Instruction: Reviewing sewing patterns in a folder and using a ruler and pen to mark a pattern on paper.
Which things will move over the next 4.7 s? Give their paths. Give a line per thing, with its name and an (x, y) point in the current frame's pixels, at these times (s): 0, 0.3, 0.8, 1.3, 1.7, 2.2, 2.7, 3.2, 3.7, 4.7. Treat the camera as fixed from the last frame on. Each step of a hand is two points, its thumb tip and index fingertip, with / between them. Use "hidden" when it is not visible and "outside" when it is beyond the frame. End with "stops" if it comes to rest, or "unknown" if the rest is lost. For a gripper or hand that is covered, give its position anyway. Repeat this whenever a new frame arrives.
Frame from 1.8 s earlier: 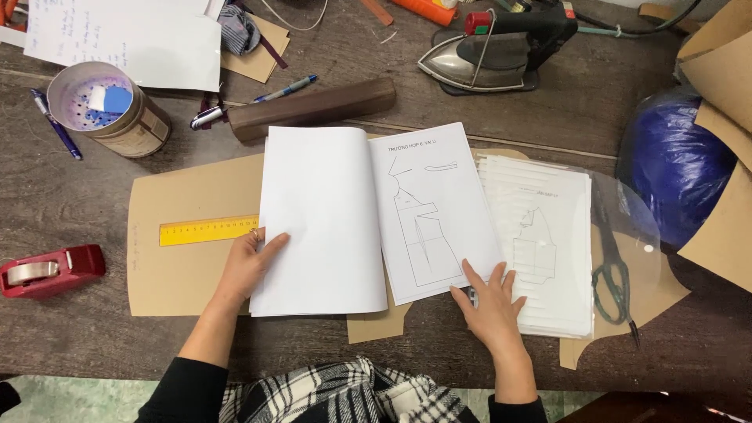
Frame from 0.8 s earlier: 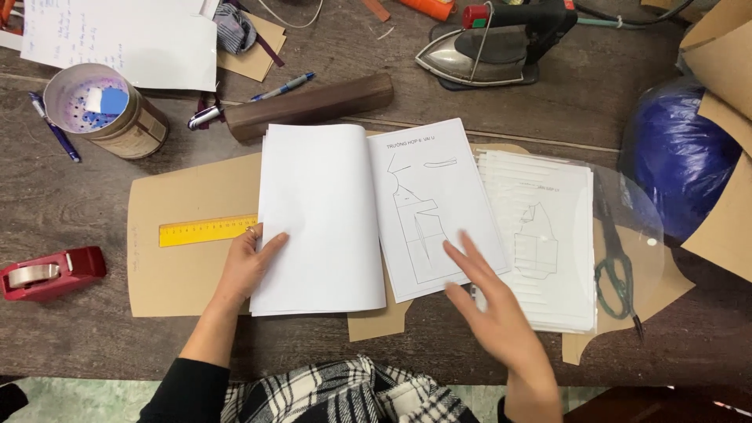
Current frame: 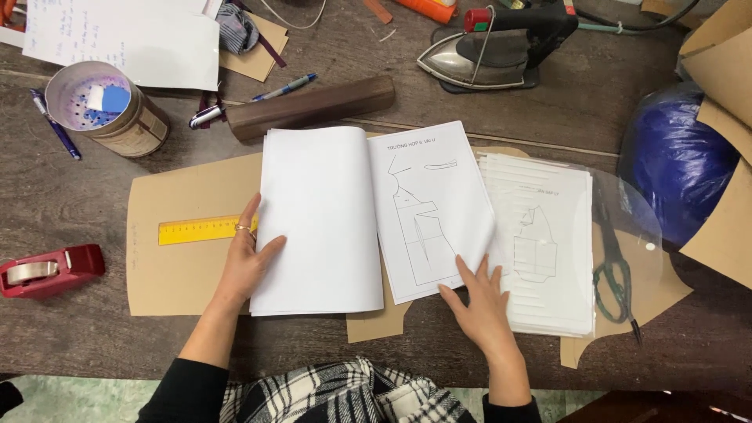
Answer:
left hand: (282, 238)/(259, 195) (279, 230)/(293, 228) (259, 222)/(282, 229) (282, 235)/(290, 234) (282, 237)/(282, 221) (282, 239)/(272, 216) (281, 239)/(269, 213) (282, 240)/(269, 213) (280, 240)/(260, 199) (277, 230)/(271, 252)
right hand: (441, 285)/(458, 255) (386, 287)/(397, 246) (357, 318)/(343, 298) unknown

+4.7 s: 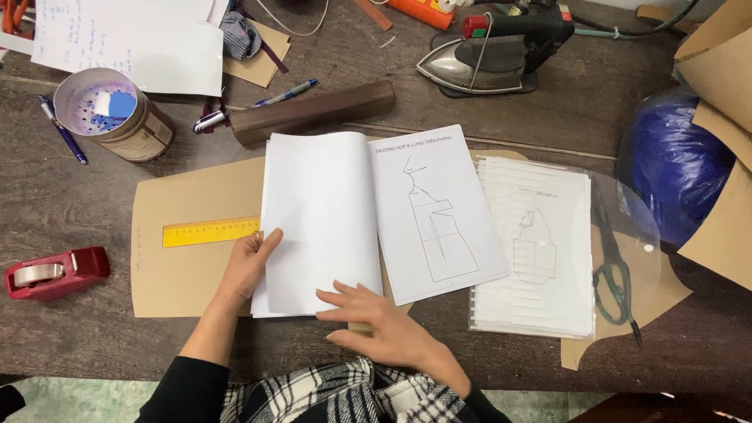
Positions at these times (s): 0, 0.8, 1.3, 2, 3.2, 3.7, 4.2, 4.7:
left hand: (281, 232)/(275, 253) (288, 239)/(294, 240) (288, 239)/(293, 237) (283, 242)/(278, 209) (285, 238)/(289, 232) (282, 235)/(294, 229) (286, 238)/(292, 242) (290, 236)/(289, 239)
right hand: (331, 338)/(313, 314) (447, 297)/(426, 241) (452, 293)/(466, 265) (408, 287)/(420, 251) (453, 287)/(466, 261) (387, 299)/(390, 260) (415, 288)/(414, 259) (448, 283)/(462, 263)

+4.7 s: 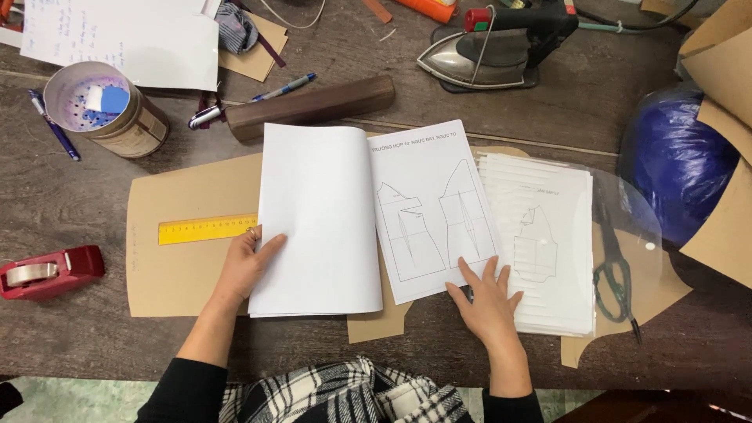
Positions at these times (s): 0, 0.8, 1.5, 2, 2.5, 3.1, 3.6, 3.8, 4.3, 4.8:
left hand: (288, 234)/(287, 236) (286, 235)/(285, 233) (282, 239)/(257, 194) (269, 227)/(272, 247) (283, 236)/(289, 234) (280, 230)/(282, 238) (267, 223)/(275, 245) (271, 220)/(279, 242) (286, 234)/(293, 199) (389, 239)/(385, 246)
right hand: (447, 281)/(461, 260) (451, 306)/(433, 247) (439, 278)/(453, 251) (328, 345)/(314, 327) (449, 284)/(461, 259) (343, 318)/(339, 283) (426, 270)/(425, 253) (486, 259)/(502, 244) (474, 253)/(478, 245) (400, 288)/(394, 246)

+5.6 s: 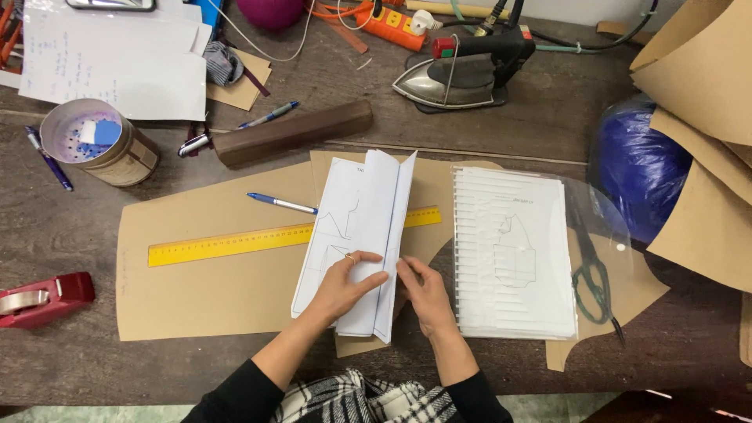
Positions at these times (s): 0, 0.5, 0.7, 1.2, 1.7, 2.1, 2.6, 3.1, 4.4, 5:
stack of white sewing pattern sheets: (356, 244) (358, 242) (371, 236) stops
left hand: (389, 274)/(380, 258) (374, 266)/(371, 269) (346, 250)/(348, 258) (338, 255)/(344, 256) (374, 276)/(386, 258) (387, 277)/(399, 267) (390, 278)/(399, 266) (407, 292)/(408, 264) stops
right hand: (392, 257)/(389, 256) (395, 263)/(396, 267) (421, 255)/(420, 258) (428, 259)/(434, 245) (430, 260)/(424, 265) stops

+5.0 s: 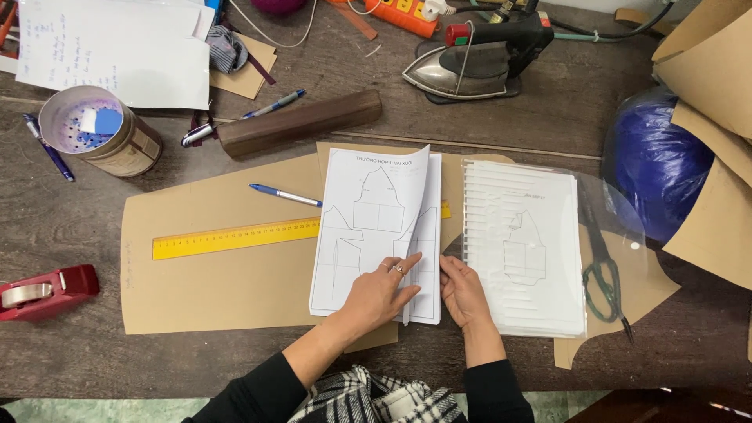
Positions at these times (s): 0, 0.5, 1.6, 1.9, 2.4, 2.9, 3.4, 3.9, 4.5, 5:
stack of white sewing pattern sheets: (378, 235) (378, 234) (377, 234) (377, 235) (377, 235) (378, 235) (378, 235) (378, 235) (381, 237) (402, 248)
left hand: (417, 287)/(418, 255) (417, 287)/(416, 256) (417, 288)/(417, 256) (417, 287)/(417, 256) (416, 289)/(416, 256) (415, 288)/(416, 256) (415, 288)/(416, 255) (417, 288)/(416, 254) (400, 287)/(394, 247) (363, 252)/(345, 229)
right hand: (442, 256)/(438, 264) (441, 255)/(438, 264) (442, 255)/(438, 264) (442, 255)/(438, 264) (442, 256)/(438, 263) (443, 255)/(439, 263) (443, 254)/(439, 262) (447, 251)/(443, 243) (429, 260)/(430, 250) (477, 268)/(475, 253)

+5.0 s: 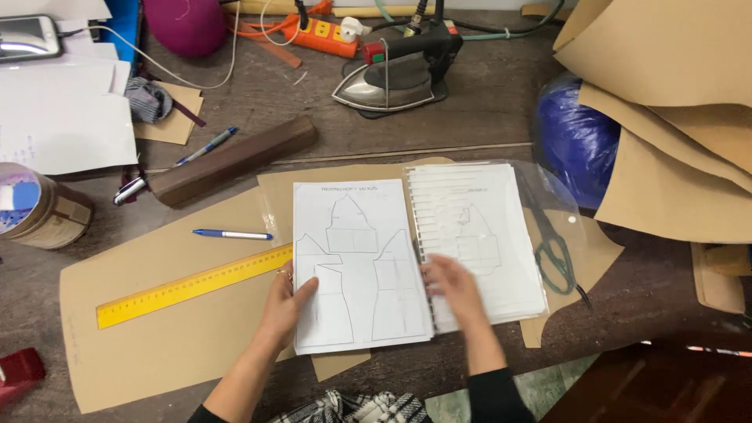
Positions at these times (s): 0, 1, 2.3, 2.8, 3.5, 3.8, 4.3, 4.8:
stack of white sewing pattern sheets: (357, 266) (334, 262) stops
clear plastic folder with papers: (477, 244) (439, 245) (440, 244) (440, 244) (442, 244) (448, 243) (450, 244) (439, 254)
left hand: (318, 278)/(299, 258) (288, 276)/(278, 257) stops
right hand: (434, 270)/(430, 256) (505, 262)/(498, 255) (513, 269)/(505, 265) (513, 267)/(506, 264) (491, 262)/(498, 264) (519, 264)/(520, 268) (526, 251)/(528, 256) (506, 257)/(510, 262)

